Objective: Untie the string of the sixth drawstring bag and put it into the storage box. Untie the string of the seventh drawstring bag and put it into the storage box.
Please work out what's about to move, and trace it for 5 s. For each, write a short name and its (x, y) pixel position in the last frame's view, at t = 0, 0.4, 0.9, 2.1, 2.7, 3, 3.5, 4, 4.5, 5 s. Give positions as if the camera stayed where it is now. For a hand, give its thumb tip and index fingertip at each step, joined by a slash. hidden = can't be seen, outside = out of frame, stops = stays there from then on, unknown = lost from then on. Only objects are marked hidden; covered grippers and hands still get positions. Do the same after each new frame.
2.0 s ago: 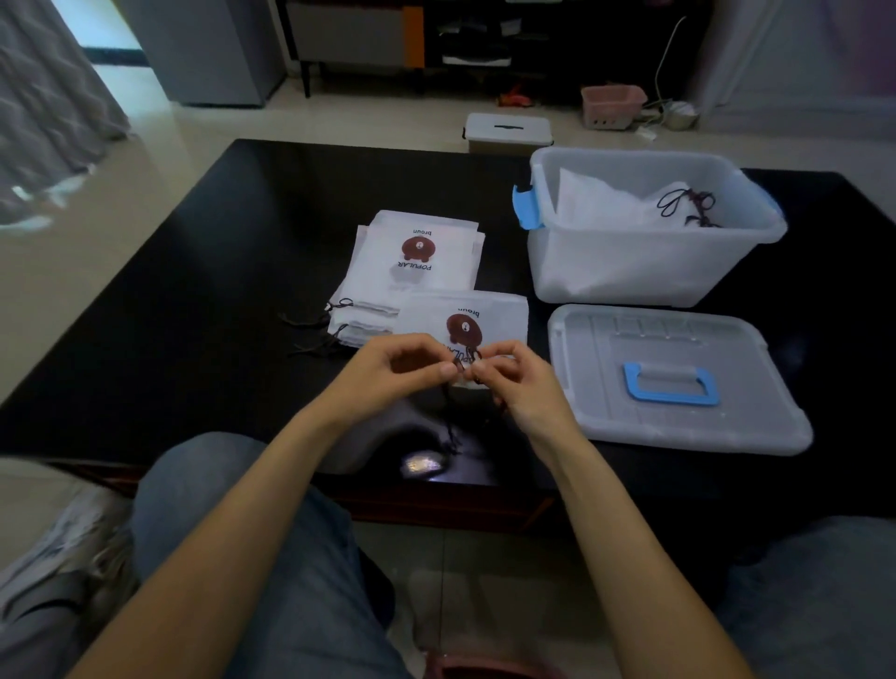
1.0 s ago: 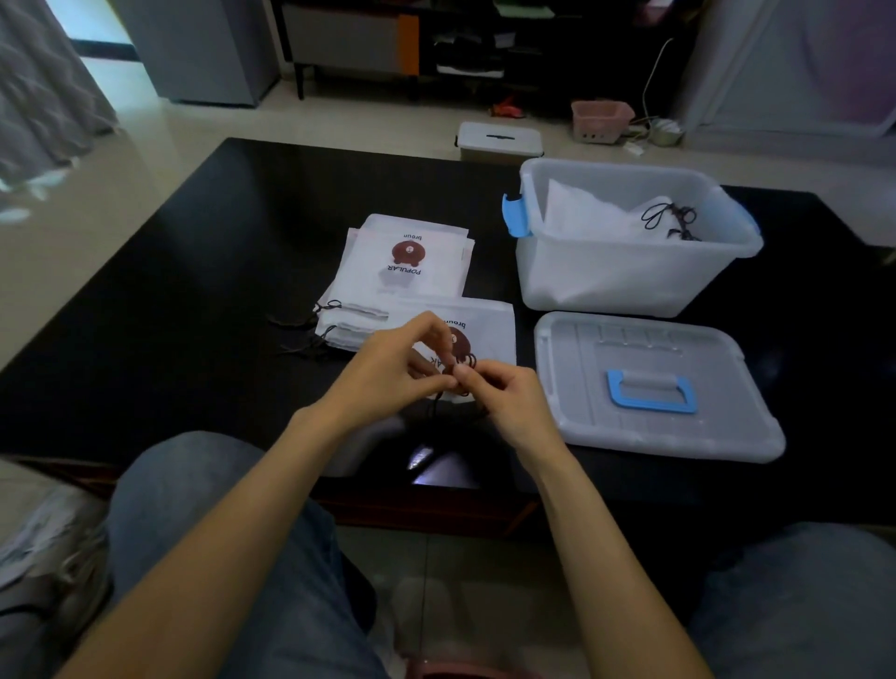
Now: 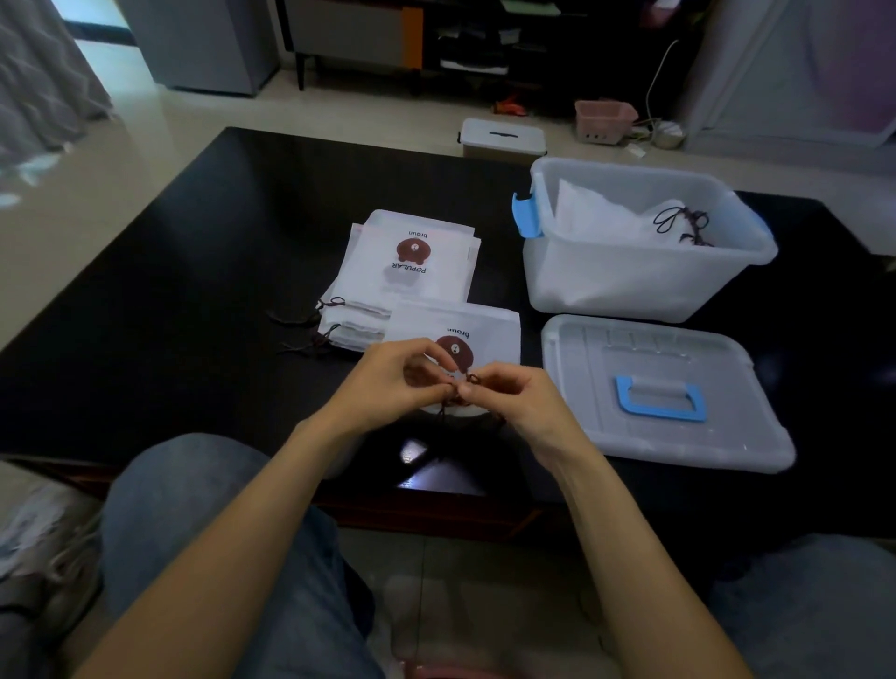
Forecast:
white drawstring bag with bear print: (454, 347) (450, 364) (446, 367) (480, 377) (480, 376) (492, 333) (623, 140) (616, 219) (613, 225) (611, 216)
left hand: (451, 392)/(452, 372) (444, 373)/(461, 369) (444, 373)/(448, 371) (456, 388)/(461, 351) (454, 324)/(447, 294) (424, 300)/(423, 297) (582, 142)/(552, 104) (601, 217)/(593, 183) (605, 187)/(606, 177) (379, 296)/(397, 279)
right hand: (455, 391)/(455, 381) (475, 375)/(468, 376) (485, 374)/(486, 369) (558, 424)/(563, 388) (508, 417)/(528, 392) (569, 380)/(590, 341) (728, 154)/(747, 130) (682, 205)/(674, 174) (678, 179)/(666, 167) (468, 328)/(460, 311)

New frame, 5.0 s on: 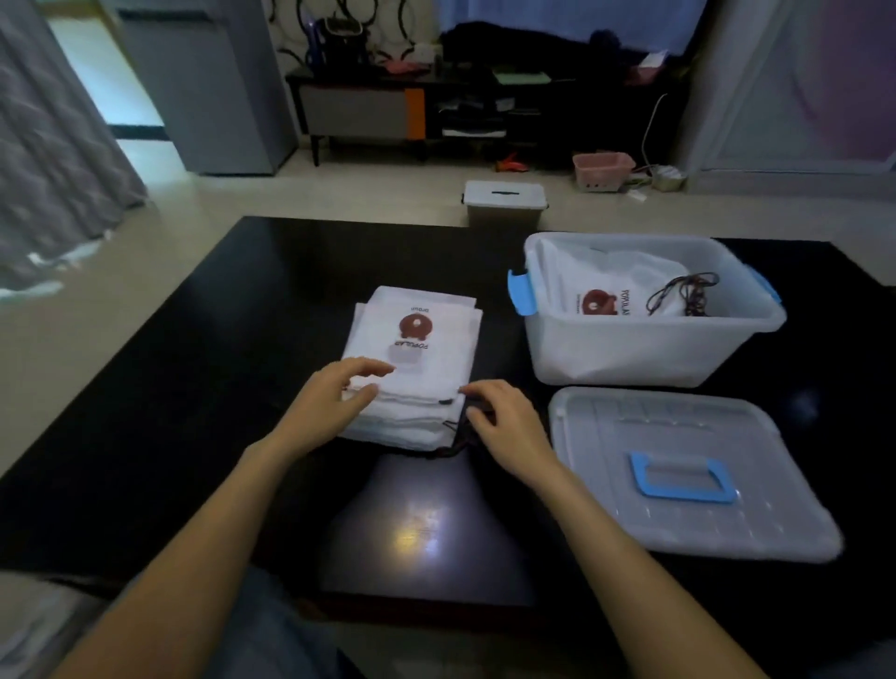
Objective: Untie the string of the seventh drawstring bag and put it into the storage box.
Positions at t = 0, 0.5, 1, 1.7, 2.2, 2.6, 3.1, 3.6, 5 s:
white drawstring bag with bear print: (412, 343) (412, 343) (410, 347) (424, 338) (424, 374) (421, 378) (426, 384) (415, 392) (436, 392)
left hand: (378, 385)/(395, 368) (345, 397)/(343, 377) (333, 397)/(334, 374) (301, 341)/(316, 356) (308, 343)/(297, 369) (285, 360)/(276, 379) (368, 339)/(393, 381) (413, 316)/(453, 311) (403, 370)/(420, 376)
right hand: (471, 411)/(461, 392) (449, 400)/(451, 385) (480, 388)/(480, 386) (542, 371)/(541, 378) (537, 376)/(537, 392) (547, 398)/(549, 417) (490, 384)/(482, 376) (427, 364)/(411, 380) (459, 374)/(455, 364)

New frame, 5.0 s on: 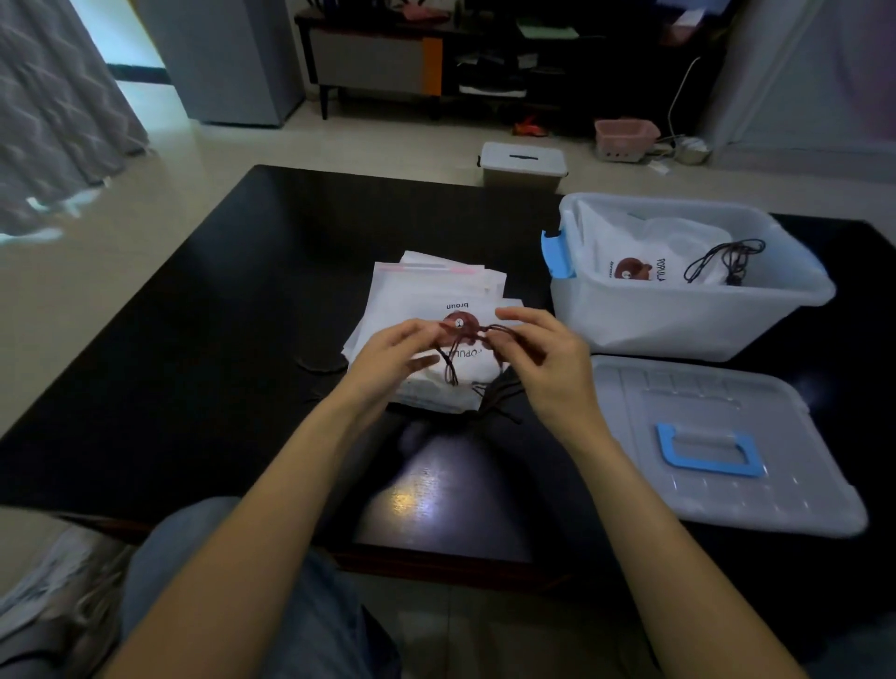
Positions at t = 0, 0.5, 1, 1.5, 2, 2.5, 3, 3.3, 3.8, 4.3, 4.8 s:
white drawstring bag with bear print: (465, 353) (462, 338) (458, 347) (456, 343) (463, 349) (490, 368) (483, 403) (489, 414) (492, 401) (481, 399) (483, 400)
left hand: (436, 328)/(453, 334) (366, 309)/(365, 329) (408, 366)/(405, 387) (377, 387)/(385, 386) (430, 375)/(437, 386) (445, 419)/(461, 412) (433, 404)/(440, 411) (449, 412)/(468, 381) (482, 428)/(497, 388) (480, 419)/(469, 387) (467, 414)/(467, 406)
right hand: (494, 334)/(490, 324) (577, 348)/(546, 371) (565, 389)/(589, 383) (455, 399)/(463, 376) (508, 371)/(509, 401) (543, 330)/(523, 324) (480, 360)/(461, 358) (476, 388)/(480, 379) (480, 401)/(464, 411) (481, 388)/(467, 396) (479, 397)/(468, 403)

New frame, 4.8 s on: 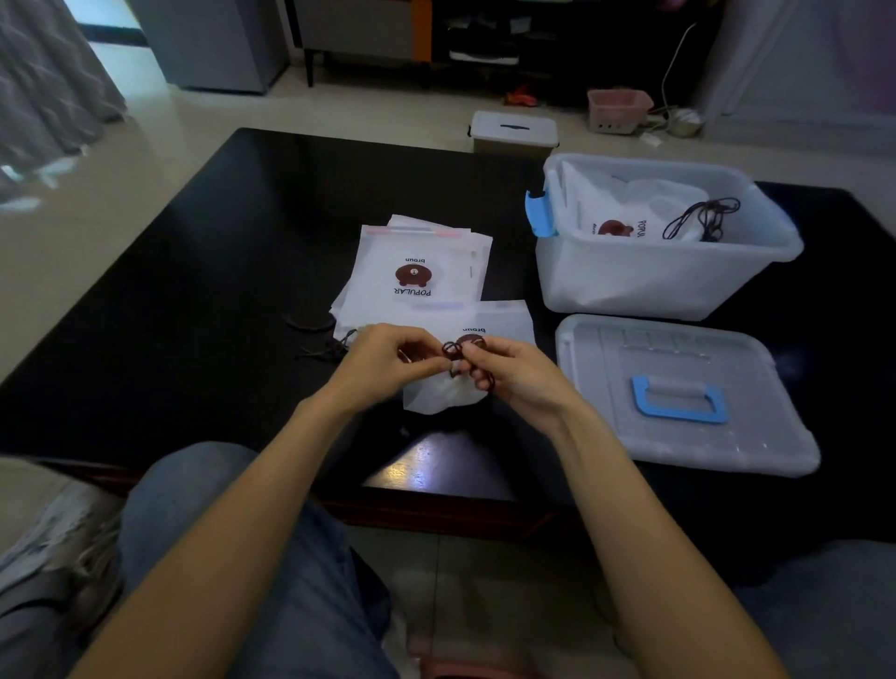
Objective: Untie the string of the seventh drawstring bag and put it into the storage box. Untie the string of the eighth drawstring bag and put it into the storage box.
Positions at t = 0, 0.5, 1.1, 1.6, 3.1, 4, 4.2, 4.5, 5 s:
white drawstring bag with bear print: (465, 350) (463, 361) (463, 351) (465, 352) (479, 340) (638, 212) (629, 217) (616, 237) (642, 216)
left hand: (450, 364)/(450, 356) (447, 352)/(456, 359) (446, 359)/(449, 353) (417, 353)/(412, 360) (431, 332)/(426, 332) (602, 196)/(604, 154) (588, 227)/(598, 189) (609, 211)/(599, 194) (528, 202)/(536, 195)
right hand: (462, 348)/(451, 353) (459, 347)/(461, 341) (467, 350)/(471, 347) (511, 351)/(522, 363) (545, 383)/(556, 374) (734, 191)/(729, 156) (692, 223)/(675, 180) (665, 253)/(655, 218) (610, 203)/(596, 190)

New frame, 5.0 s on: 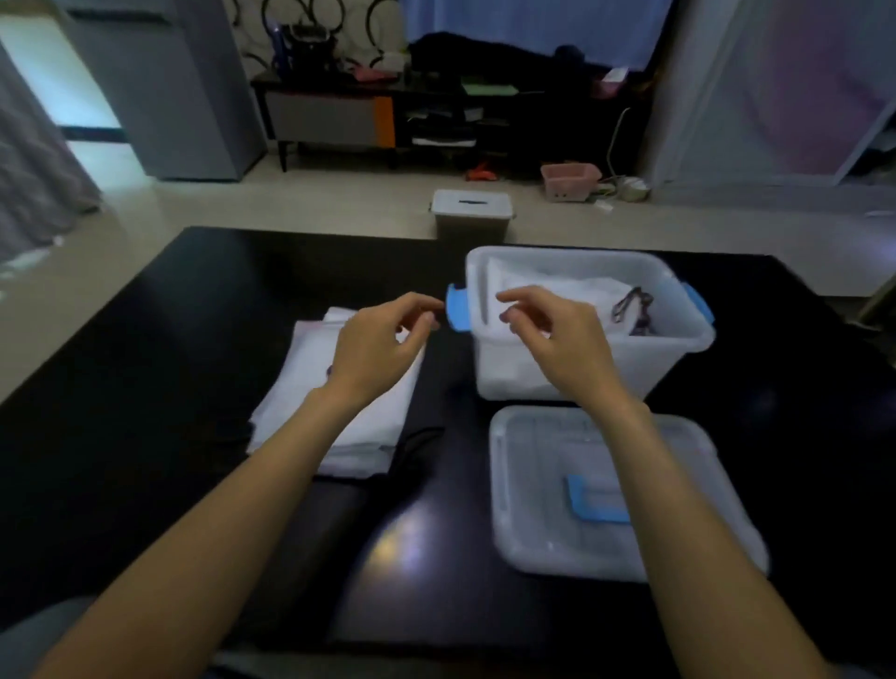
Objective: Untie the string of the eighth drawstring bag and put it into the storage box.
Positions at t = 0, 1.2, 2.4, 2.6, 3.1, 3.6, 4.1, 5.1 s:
white bear-print drawstring bag containing a pink pen: (311, 371) (362, 380) (356, 395) (353, 396) (359, 405) (349, 404) (338, 405) (356, 409)
left hand: (431, 312)/(440, 303) (288, 431)/(292, 419) (261, 376)/(289, 387) (262, 378)/(271, 398) (256, 389)/(251, 413) (266, 387)/(267, 409) (309, 335)/(316, 339) (338, 384)/(355, 364)
right hand: (510, 311)/(497, 297) (439, 420)/(434, 423) (419, 416)/(423, 421) (399, 439)/(410, 438) (447, 444)/(450, 446) (371, 371)/(378, 360) (308, 394)/(298, 388) (346, 370)/(348, 368)

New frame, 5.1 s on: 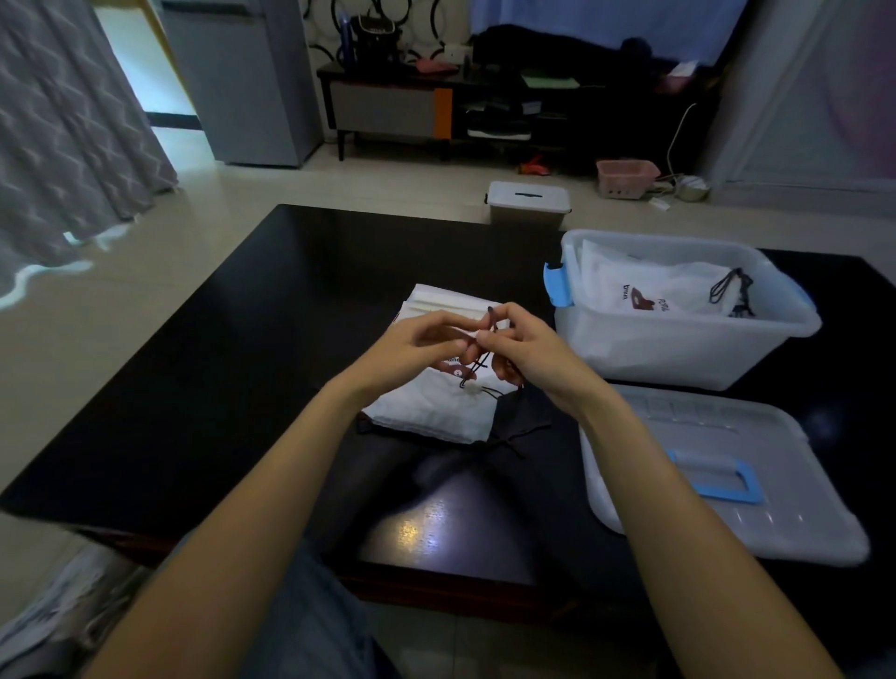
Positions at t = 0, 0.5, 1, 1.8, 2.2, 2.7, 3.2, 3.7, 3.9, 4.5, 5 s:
white bear-print drawstring bag containing a pink pen: (465, 371) (463, 369) (492, 367) (477, 395) (468, 389) (462, 410) (471, 416) (465, 423) (467, 431) (473, 435) (467, 441)
left hand: (467, 341)/(482, 324) (443, 352)/(446, 359) (488, 353)/(498, 337) (438, 318)/(449, 326) (394, 323)/(395, 348) (398, 366)/(412, 386) (457, 461)/(466, 430) (452, 453)/(450, 448) (458, 466)/(460, 458) (461, 424)/(461, 449) (449, 422)/(469, 418)
right hand: (475, 329)/(477, 327) (486, 341)/(476, 337) (489, 340)/(484, 311) (500, 341)/(500, 325) (560, 339)/(542, 344) (564, 398)/(578, 391) (521, 468)/(515, 468) (512, 454)/(525, 463) (473, 438)/(491, 449) (492, 409)/(471, 429) (475, 437)/(460, 429)

